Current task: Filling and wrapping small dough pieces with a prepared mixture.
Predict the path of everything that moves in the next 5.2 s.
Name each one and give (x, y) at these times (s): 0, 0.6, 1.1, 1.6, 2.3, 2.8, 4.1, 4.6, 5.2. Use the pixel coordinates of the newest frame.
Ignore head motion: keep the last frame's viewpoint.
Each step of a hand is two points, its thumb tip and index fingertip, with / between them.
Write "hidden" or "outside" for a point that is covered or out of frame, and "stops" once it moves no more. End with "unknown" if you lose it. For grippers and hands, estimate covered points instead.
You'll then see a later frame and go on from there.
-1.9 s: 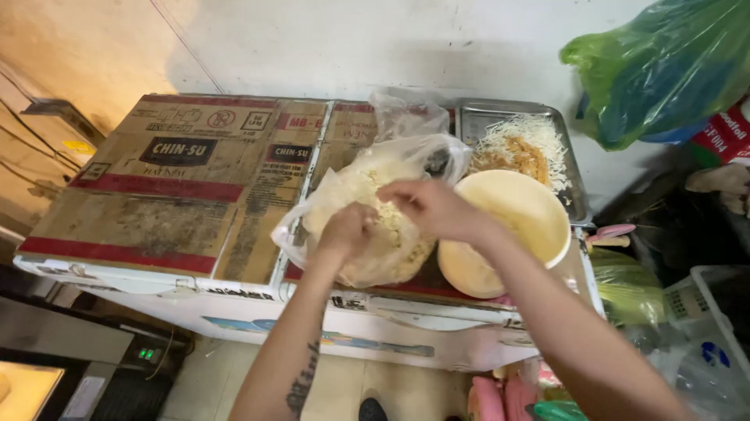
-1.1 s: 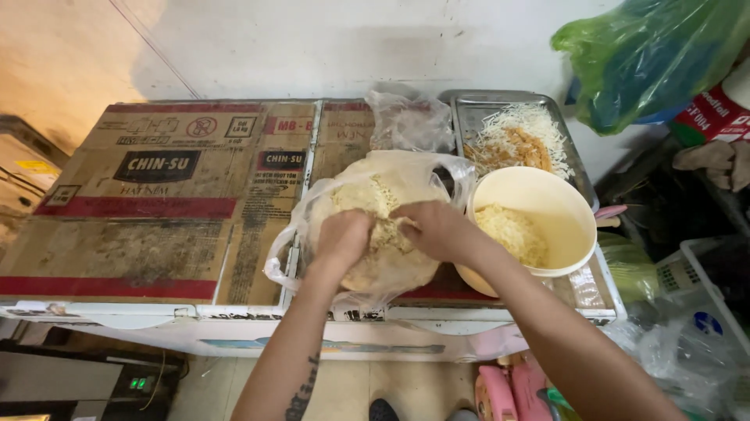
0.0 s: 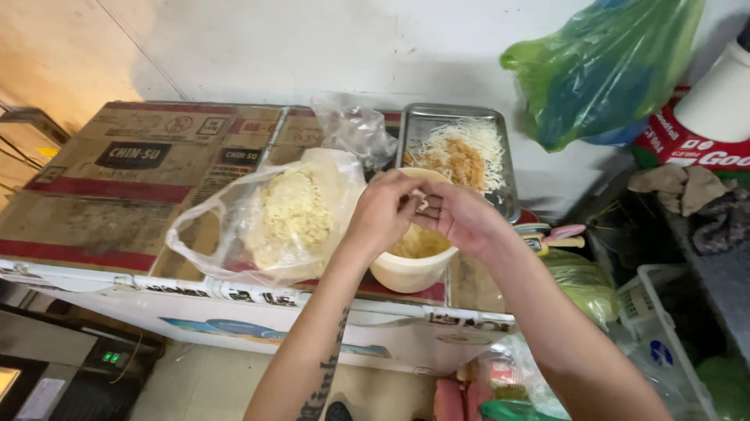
small clump of pale shredded food: (421, 205) (417, 191) (409, 188) (408, 189) (400, 185) (410, 185) (401, 186) stops
left hand: (419, 203)/(429, 188) (406, 183)/(411, 178) (398, 186)/(403, 184) (394, 182)/(401, 186) (392, 177)/(396, 181) (391, 179)/(393, 181) (399, 186)/(398, 190) (395, 183)/(398, 188) (394, 180)/(396, 184)
right hand: (434, 181)/(415, 183) (425, 182)/(414, 171) (421, 180)/(407, 174) (416, 183)/(404, 178) (405, 183)/(400, 185) (412, 178)/(404, 182) (407, 182)/(404, 185) stops

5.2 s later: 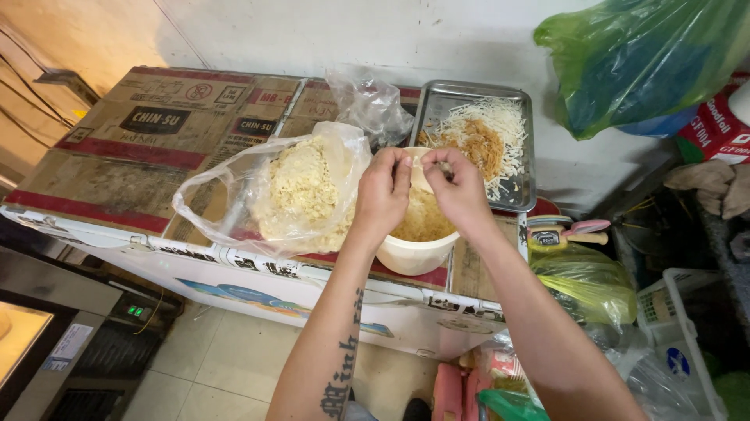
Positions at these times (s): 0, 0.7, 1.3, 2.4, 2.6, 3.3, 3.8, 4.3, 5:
small clump of pale shredded food: (417, 161) (435, 160) (419, 163) (437, 158) (428, 161) (431, 158) (435, 157) (431, 175) (415, 163)
left hand: (409, 159)/(411, 164) (408, 157)/(411, 163) (412, 161)/(418, 163) (401, 156)/(406, 160) (427, 168)/(420, 167) (415, 168)/(415, 173) (410, 169)/(417, 174) (430, 180)/(424, 166) (408, 153)/(415, 156)
right hand: (426, 166)/(422, 162) (438, 160)/(432, 163) (424, 168)/(420, 166) (443, 155)/(433, 157) (432, 159)/(426, 161) (436, 154)/(427, 158) (446, 149)/(431, 159) (436, 138)/(423, 139) (422, 165)/(415, 162)

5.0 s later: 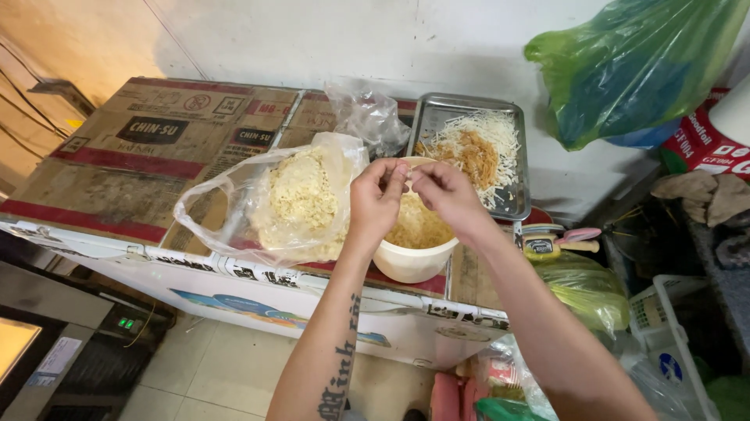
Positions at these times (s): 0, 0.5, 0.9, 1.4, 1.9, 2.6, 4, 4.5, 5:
small clump of pale shredded food: (409, 175) (419, 174) (419, 167) (432, 168) (418, 172) (434, 190) (418, 174) stops
left hand: (402, 166)/(409, 169) (416, 173)/(415, 174) (404, 166)/(408, 170) (401, 165)/(408, 168) (410, 173)/(413, 176) (425, 189)/(426, 181) (412, 172)/(417, 174) (417, 177)/(418, 181) (418, 179)/(418, 180)
right hand: (416, 178)/(409, 174) (422, 174)/(416, 175) (425, 174)/(424, 167) (435, 170)/(433, 165) (426, 173)/(422, 173) (444, 160)/(425, 153) (422, 176)/(418, 177) stops

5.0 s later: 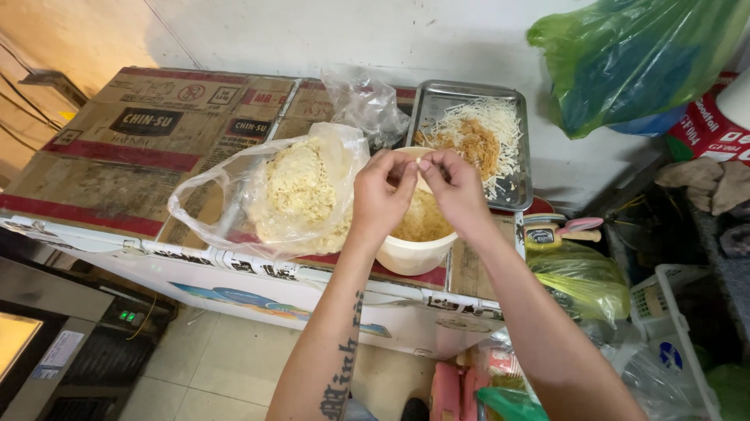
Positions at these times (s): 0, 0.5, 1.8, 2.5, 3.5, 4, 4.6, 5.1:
small clump of pale shredded food: (420, 161) (438, 155) (422, 159) (439, 155) (416, 164) (416, 161) (415, 160) (426, 157)
left hand: (418, 167)/(417, 168) (388, 153)/(398, 158) (415, 165)/(416, 167) (390, 155)/(398, 162) (409, 164)/(410, 168) (416, 167)/(414, 165) (411, 163)/(412, 166) (401, 160)/(405, 167)
right hand: (422, 163)/(418, 163) (442, 154)/(433, 156) (435, 155)/(424, 162) (446, 153)/(435, 153) (422, 163)/(418, 162) (421, 161)/(417, 162) (424, 161)/(419, 162) (428, 161)/(423, 159)

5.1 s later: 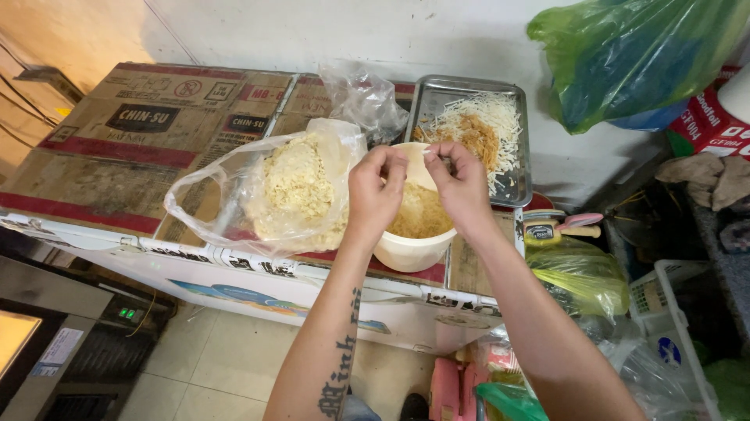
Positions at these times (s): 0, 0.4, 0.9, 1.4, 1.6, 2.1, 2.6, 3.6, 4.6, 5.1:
small clump of pale shredded food: (427, 153) (420, 157) (422, 155) (422, 154) (417, 157) (436, 173) (422, 165) (437, 158) (425, 164) (434, 161)
left hand: (401, 157)/(406, 164) (397, 154)/(403, 154) (404, 156)/(408, 157) (403, 155)/(405, 155) (402, 156)/(405, 157) (407, 167)/(414, 157) (414, 160)/(420, 163) (404, 156)/(405, 152) (419, 160)/(415, 163) (394, 151)/(403, 154)
right hand: (428, 158)/(424, 156) (424, 162)/(423, 160) (426, 157)/(421, 158) (425, 156)/(421, 157) (427, 156)/(418, 159) (440, 162)/(431, 140) (436, 164)/(428, 143) (441, 156)/(433, 137) stops

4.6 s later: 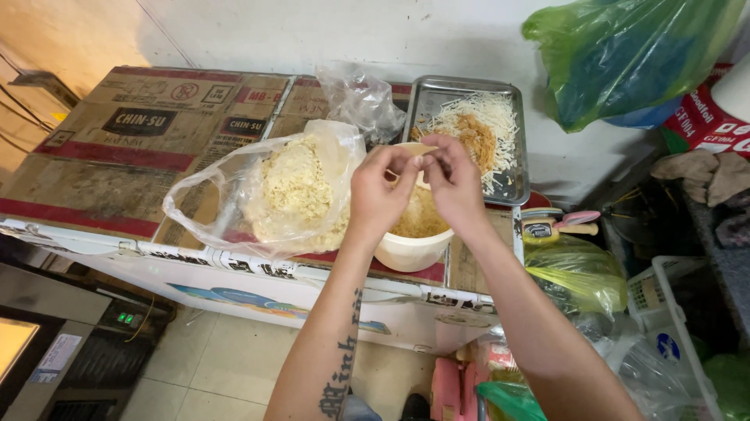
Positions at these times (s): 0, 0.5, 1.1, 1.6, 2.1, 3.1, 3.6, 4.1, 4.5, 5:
left hand: (416, 160)/(411, 163) (390, 151)/(399, 154) (400, 152)/(407, 154) (398, 152)/(402, 156) (399, 155)/(403, 157) (382, 149)/(392, 157) (400, 161)/(401, 154) (417, 175)/(416, 172) (404, 157)/(407, 157) (403, 156)/(407, 156)
right hand: (429, 158)/(424, 139) (438, 155)/(429, 138) (438, 155)/(426, 143) (423, 160)/(417, 164) (425, 158)/(419, 159) (425, 155)/(422, 154) (440, 144)/(419, 150) (426, 150)/(409, 147) (425, 162)/(415, 147) (412, 165)/(408, 165)

